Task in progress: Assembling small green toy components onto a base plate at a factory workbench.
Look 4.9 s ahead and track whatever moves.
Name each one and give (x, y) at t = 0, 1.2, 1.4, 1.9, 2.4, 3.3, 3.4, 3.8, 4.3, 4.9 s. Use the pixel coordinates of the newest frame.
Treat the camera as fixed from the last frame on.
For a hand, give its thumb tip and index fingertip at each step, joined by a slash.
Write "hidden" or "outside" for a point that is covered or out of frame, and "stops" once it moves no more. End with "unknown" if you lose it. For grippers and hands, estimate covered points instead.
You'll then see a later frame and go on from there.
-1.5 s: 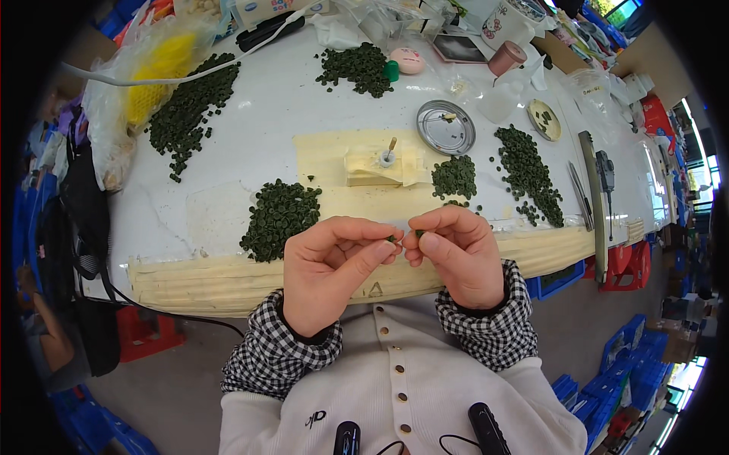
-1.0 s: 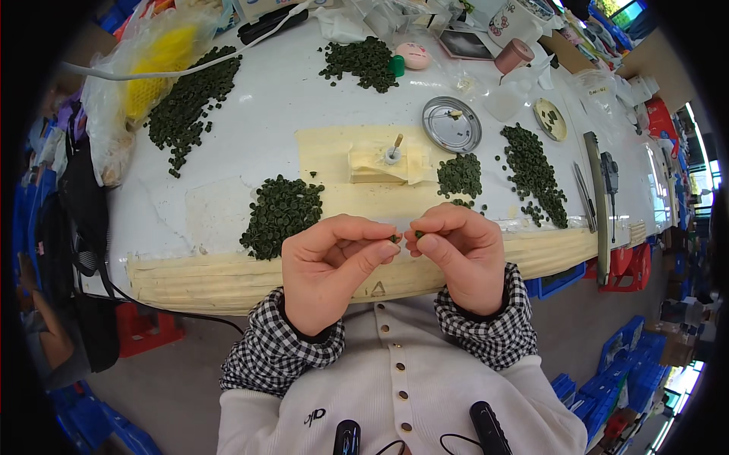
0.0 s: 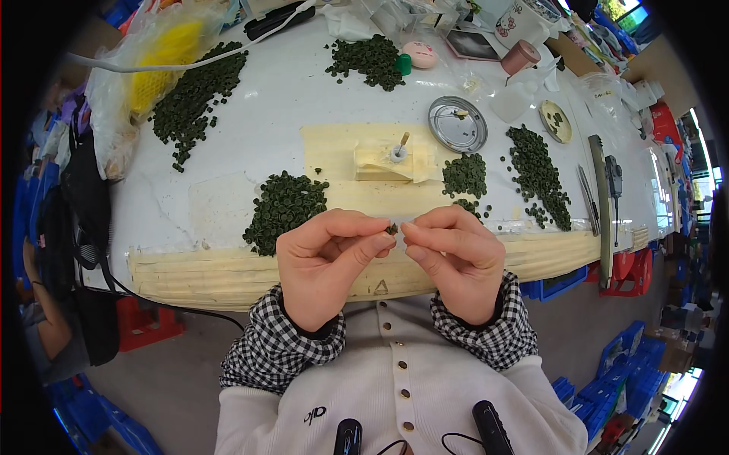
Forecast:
small green cylindrical toy part: (392, 230) (394, 238) (395, 238) (395, 238) (394, 238) (396, 239) (395, 239) (394, 235) (373, 198) (379, 205)
glue applicator needle: (403, 141) (403, 141) (403, 141) (403, 141) (403, 141) (403, 141) (403, 141) (403, 141) (407, 137) (400, 188)
right hand: (409, 252)/(402, 226) (410, 258)/(399, 237) (410, 260)/(401, 235) (410, 261)/(400, 236) (410, 261)/(398, 237) (409, 259)/(399, 238) (409, 260)/(397, 236) (409, 260)/(403, 230) (422, 143)/(420, 127) (408, 174)/(412, 166)

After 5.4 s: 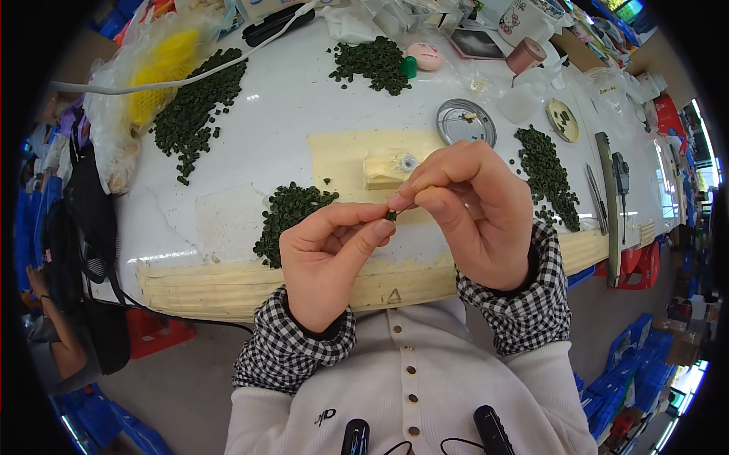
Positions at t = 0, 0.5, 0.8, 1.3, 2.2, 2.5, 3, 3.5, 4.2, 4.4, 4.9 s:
small green cylindrical toy part: (389, 214) (388, 214) (385, 212) (391, 217) (413, 244) stops
small green toy disc: hidden hidden hidden hidden hidden hidden hidden (443, 243) (416, 253) (411, 251) (404, 252)
glue applicator needle: (410, 207) (407, 153) stops
right hand: (415, 196)/(420, 185) (418, 155)/(424, 145) (433, 217)/(426, 192) (417, 248)/(401, 216) (473, 221)/(478, 215) (471, 218)/(477, 214) (467, 227)/(467, 212) (456, 242)/(432, 232) (419, 264)/(410, 244) (414, 261)/(407, 240) (408, 262)/(401, 240)

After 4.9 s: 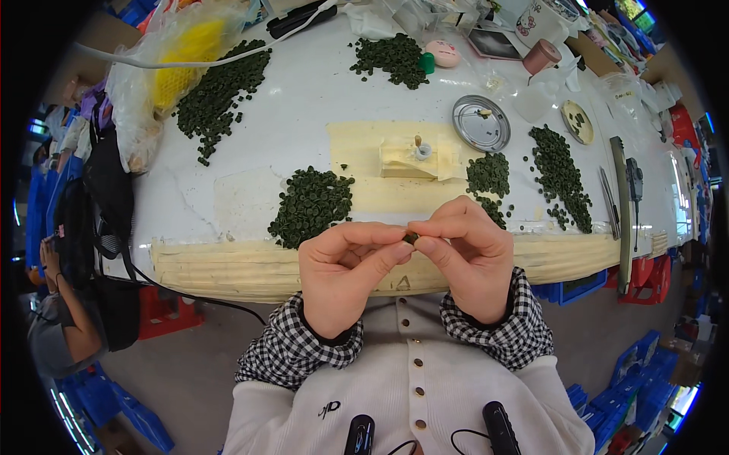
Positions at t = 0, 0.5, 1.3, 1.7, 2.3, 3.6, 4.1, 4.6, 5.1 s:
right hand: (417, 248)/(411, 225) (417, 251)/(411, 228) (424, 257)/(411, 225) (426, 257)/(409, 225) (421, 262)/(409, 228) (424, 261)/(413, 234) (425, 259)/(409, 231) stops

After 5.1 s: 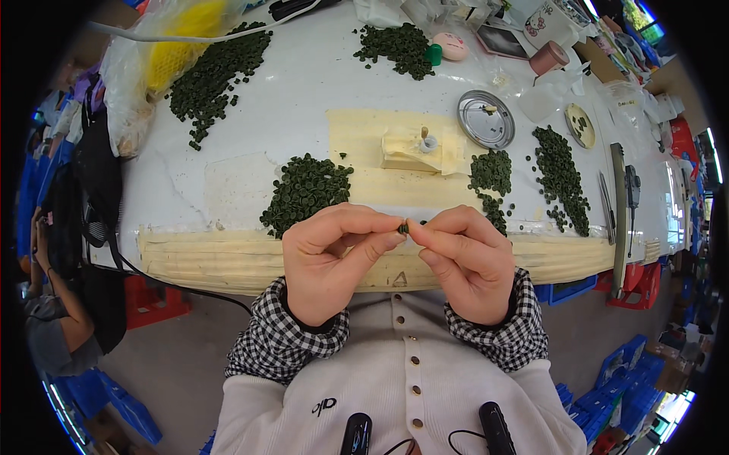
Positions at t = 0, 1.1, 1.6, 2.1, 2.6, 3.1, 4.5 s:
small green cylindrical toy part: (403, 229) (402, 195) (399, 195) (399, 194) (397, 194) (393, 190) (411, 222)
glue applicator needle: (425, 133) (425, 133) (444, 166) (423, 178) (441, 130) (426, 132) (426, 132)
left hand: (391, 242)/(394, 222) (391, 210)/(393, 189) (386, 211)/(387, 188) (388, 208)/(391, 188) (387, 210)/(389, 187) (385, 207)/(384, 184) (382, 242)/(382, 234)
right hand: (423, 252)/(410, 224) (440, 141)/(441, 118) (471, 158)/(462, 143) (434, 171)/(432, 157) (460, 120)/(462, 117) (447, 204)/(434, 171) (532, 217)/(530, 189)

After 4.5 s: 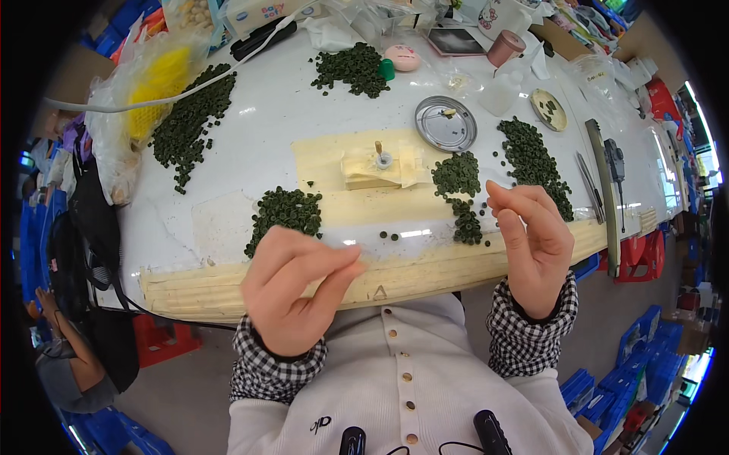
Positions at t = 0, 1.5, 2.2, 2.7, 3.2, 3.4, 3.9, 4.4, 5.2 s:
left hand: (350, 261)/(347, 254) outside (309, 424)/(319, 409) (316, 416)/(315, 403) (318, 418)/(324, 406) (312, 389)/(316, 381) (309, 373)/(302, 366) (246, 260)/(244, 250) (226, 252)/(225, 241)
right hand: (499, 213)/(493, 185) (509, 213)/(501, 192) outside outside outside (466, 415)/(476, 450) (568, 258)/(571, 248) (553, 245)/(551, 234) (460, 204)/(464, 198)

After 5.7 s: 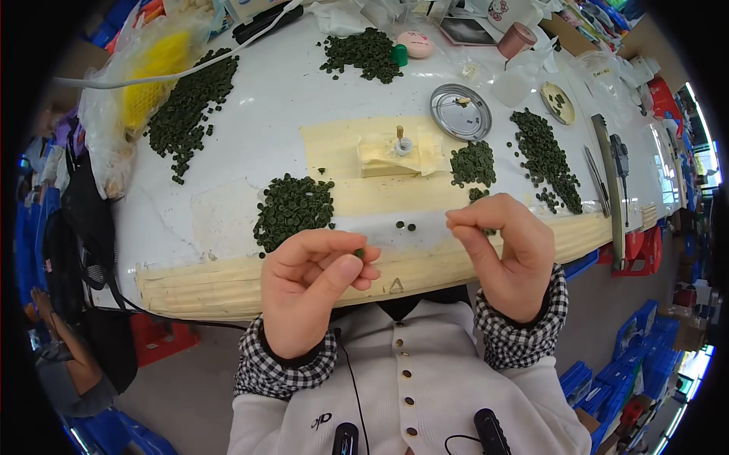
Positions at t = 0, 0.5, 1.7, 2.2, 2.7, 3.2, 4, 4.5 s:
small green cylindrical toy part: (359, 254) (384, 236) (397, 247) (388, 244) stops
small green toy disc: hidden (425, 234) (404, 246) hidden hidden hidden hidden hidden
left hand: (342, 262)/(348, 239) (374, 243)/(382, 221) (385, 259)/(388, 240) (377, 259)/(379, 239) (375, 254)/(378, 232) stops
right hand: (458, 226)/(457, 213) (432, 244)/(414, 221) (408, 256)/(400, 233) (403, 263)/(388, 233) (405, 263)/(392, 233) (403, 263)/(390, 233) (409, 263)/(392, 234) (409, 262)/(390, 235)

